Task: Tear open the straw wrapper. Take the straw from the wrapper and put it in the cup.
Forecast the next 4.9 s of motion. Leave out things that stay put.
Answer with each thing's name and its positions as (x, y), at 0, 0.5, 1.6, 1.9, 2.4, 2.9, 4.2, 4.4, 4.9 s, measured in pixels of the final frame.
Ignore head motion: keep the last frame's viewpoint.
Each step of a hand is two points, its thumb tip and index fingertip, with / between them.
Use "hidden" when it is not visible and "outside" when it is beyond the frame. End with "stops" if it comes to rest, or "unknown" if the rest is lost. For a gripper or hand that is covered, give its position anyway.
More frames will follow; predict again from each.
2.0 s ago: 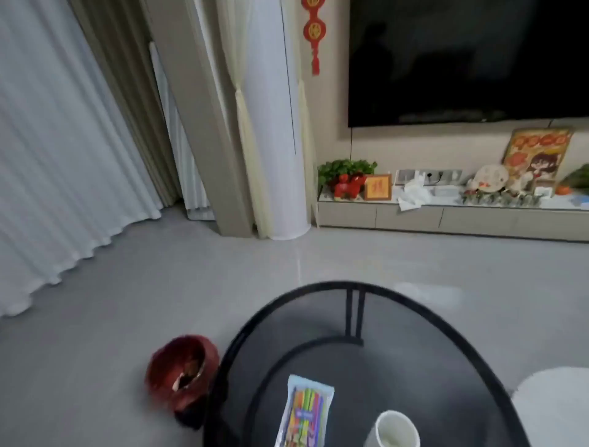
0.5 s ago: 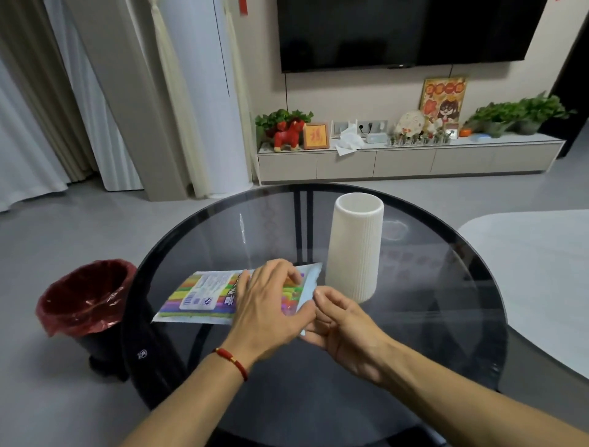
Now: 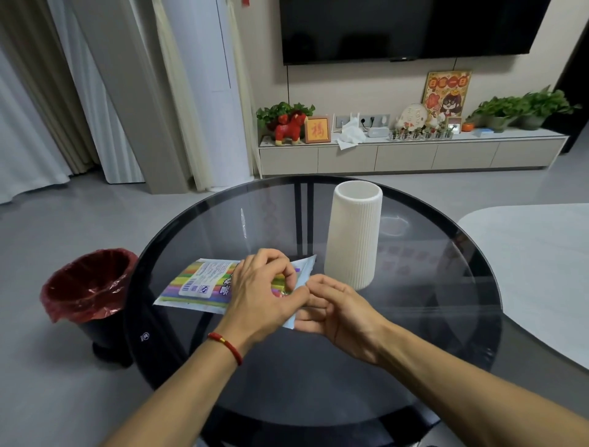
plastic packet of colorful straws: (235, 287) (238, 290) (228, 290) (234, 293) (226, 292) (211, 308) (185, 333) stops
bunch of green, orange, blue, yellow and purple straws: hidden hidden hidden hidden hidden (305, 289) (355, 254) (382, 266) (398, 247)
left hand: (305, 289)/(289, 291) (306, 287)/(300, 293) (281, 288)/(269, 297) (295, 281)/(286, 293) (283, 315)/(285, 259) (277, 323)/(281, 264) (312, 297)/(308, 302) (344, 317)/(334, 310) (330, 311)/(329, 301)
right hand: (302, 283)/(300, 291) (306, 283)/(306, 294) (305, 300)/(304, 307) (298, 285)/(309, 269) (300, 281)/(312, 281) (317, 288)/(313, 281) (413, 229)/(388, 233) (340, 265)/(340, 280) (379, 243)/(378, 265)

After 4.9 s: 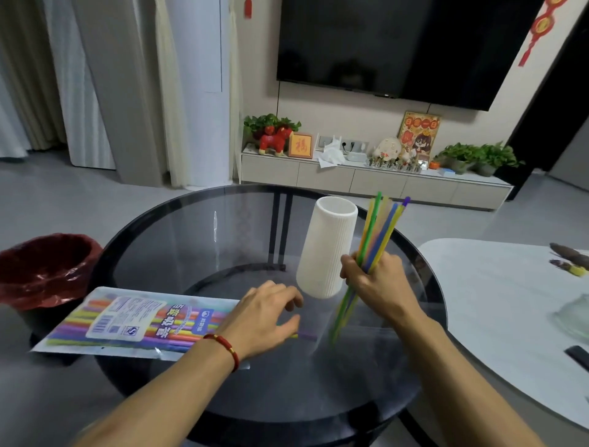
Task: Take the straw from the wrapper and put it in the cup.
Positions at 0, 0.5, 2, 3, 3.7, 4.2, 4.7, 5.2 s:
plastic packet of colorful straws: (150, 324) (150, 324) (150, 324) (173, 297) (161, 322) stops
bunch of green, orange, blue, yellow and purple straws: (366, 261) (356, 266) (341, 201) stops
bunch of teal, yellow and purple straws: (275, 330) (275, 330) (275, 330) (282, 315) (312, 286) (369, 276) (375, 254) (373, 160)
left hand: (300, 314)/(299, 304) (332, 320)/(335, 316) (271, 346)/(261, 272) (234, 328)/(270, 271) (285, 342)/(273, 281) (305, 312)/(300, 303) (286, 301)/(294, 279) (286, 296)/(295, 269)
right hand: (350, 255)/(347, 275) (336, 275)/(348, 292) (361, 193)/(383, 184) (287, 307)/(284, 307) (365, 260)/(356, 260) (339, 262)/(332, 284) (338, 252)/(339, 274) (343, 176)/(346, 190)

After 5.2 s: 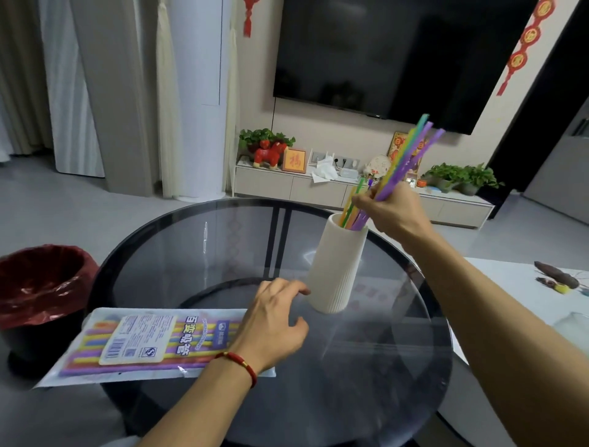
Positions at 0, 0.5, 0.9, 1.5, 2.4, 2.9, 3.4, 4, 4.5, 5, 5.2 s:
plastic packet of colorful straws: (166, 343) (166, 343) (171, 338) (185, 322) (178, 337) (171, 344) (163, 348) stops
bunch of teal, yellow and purple straws: (388, 182) (362, 222) (362, 222) (362, 222) (362, 222) (362, 222) (362, 222) (362, 222) (362, 222) hidden hidden
bunch of pink, orange, purple and yellow straws: hidden hidden hidden (297, 357) (320, 316) (338, 312) (410, 256) (398, 295) (462, 244) (390, 187) (361, 214)
left hand: (301, 314)/(309, 287) (294, 320)/(297, 281) (248, 371)/(257, 302) (252, 363)/(290, 295) (294, 341)/(297, 315) (302, 332)/(294, 332) (301, 345)/(295, 329) (297, 346)/(302, 326) (303, 326)/(308, 294) (299, 329)/(304, 292) (298, 327)/(298, 280)
right hand: (357, 196)/(360, 209) (353, 174)/(376, 165) (341, 269)/(338, 278) (296, 333)/(287, 345) (362, 296)/(365, 295) (329, 296)/(322, 299) (388, 248)/(383, 269) (372, 288)/(369, 308) (435, 227)/(417, 240) (359, 195)/(359, 206) (359, 181)/(368, 179)

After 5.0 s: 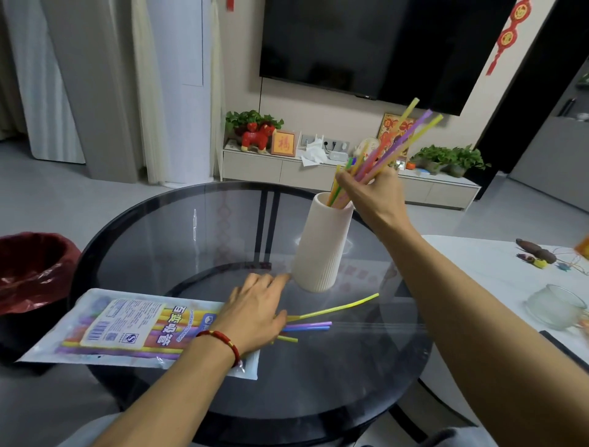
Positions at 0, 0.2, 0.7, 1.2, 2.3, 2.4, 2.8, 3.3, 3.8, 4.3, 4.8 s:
plastic packet of colorful straws: (150, 329) (150, 329) (149, 326) (170, 324) (158, 320) (158, 320) (155, 321) (149, 327) stops
bunch of pink, orange, purple and yellow straws: (375, 164) (346, 193) (340, 200) stops
bunch of yellow, blue and purple straws: (304, 322) (304, 322) (304, 322) (302, 323) (314, 322) (320, 323) (324, 287) (421, 225) (365, 247) (357, 261) (377, 252)
left hand: (286, 307)/(290, 271) (285, 305)/(284, 260) (251, 381)/(255, 288) (270, 379)/(271, 290) (288, 328)/(280, 319) (283, 325)/(280, 321) (283, 306)/(274, 314) (284, 323)/(277, 324) (292, 323)/(289, 315) (298, 323)/(295, 312) (297, 315)/(297, 304)
right hand: (344, 173)/(344, 184) (343, 158)/(353, 156) (365, 256)/(361, 260) (326, 313)/(327, 311) (345, 320)/(347, 332) (368, 317)/(351, 325) (346, 284)/(319, 280) (380, 219)/(375, 243) (345, 245)/(351, 266) (338, 263)/(347, 280) (343, 262)/(340, 277)

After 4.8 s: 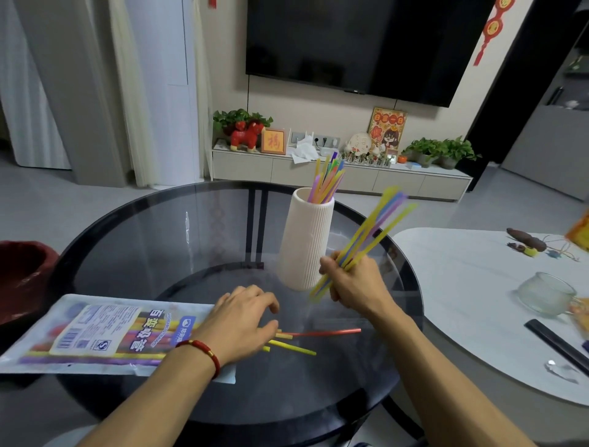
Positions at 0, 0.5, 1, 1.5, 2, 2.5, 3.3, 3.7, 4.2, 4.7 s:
plastic packet of colorful straws: (122, 335) (122, 335) (122, 335) (122, 335) (149, 316) (140, 316) (128, 317) stops
bunch of yellow, blue and purple straws: (359, 247) (396, 156) (333, 174) (324, 194) (324, 194) (324, 194) hidden hidden hidden hidden
bunch of red, green, orange and yellow straws: (288, 340) (288, 340) (288, 340) (288, 340) (277, 331) (278, 323) (327, 301) (336, 212) (304, 231) (292, 251)
left hand: (279, 315)/(280, 304) (267, 289)/(275, 277) (264, 287)/(272, 273) (242, 384)/(247, 293) (256, 364)/(260, 288) (243, 358)/(250, 287) (327, 303)/(318, 303) (340, 223)/(338, 245) (311, 260)/(315, 255) (303, 270)/(297, 277)
right hand: (326, 258)/(323, 274) (343, 168)/(336, 181) (317, 155)/(324, 174) (335, 146)/(336, 127) (282, 345)/(292, 306) (284, 328)/(303, 329) (341, 305)/(334, 280) (361, 232)/(361, 229) (266, 226)/(270, 236) (260, 216)/(258, 216)

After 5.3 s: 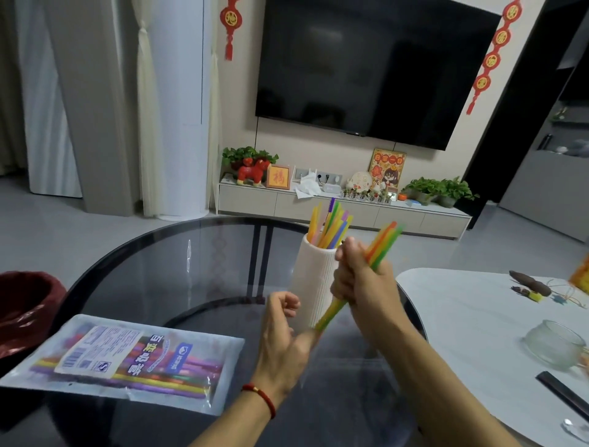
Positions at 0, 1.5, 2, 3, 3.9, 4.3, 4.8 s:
plastic packet of colorful straws: (129, 359) (134, 358) (187, 301) (154, 361) (137, 371) stops
bunch of red, green, orange and yellow straws: (358, 277) (336, 243) stops
bunch of red, purple and pink straws: hidden hidden hidden (284, 337) (363, 316) (357, 310) (393, 295)
left hand: (323, 327)/(300, 301) (204, 437)/(228, 326) (254, 371)/(287, 318) (222, 398)/(263, 321) (330, 343)/(331, 329) (307, 351)/(303, 311) (324, 323)/(305, 271)
right hand: (347, 239)/(337, 262) (287, 344)/(272, 330) (283, 348)/(263, 364) (318, 332)/(316, 329) (317, 308)/(317, 319) (333, 300)/(334, 326) (357, 292)/(351, 317)

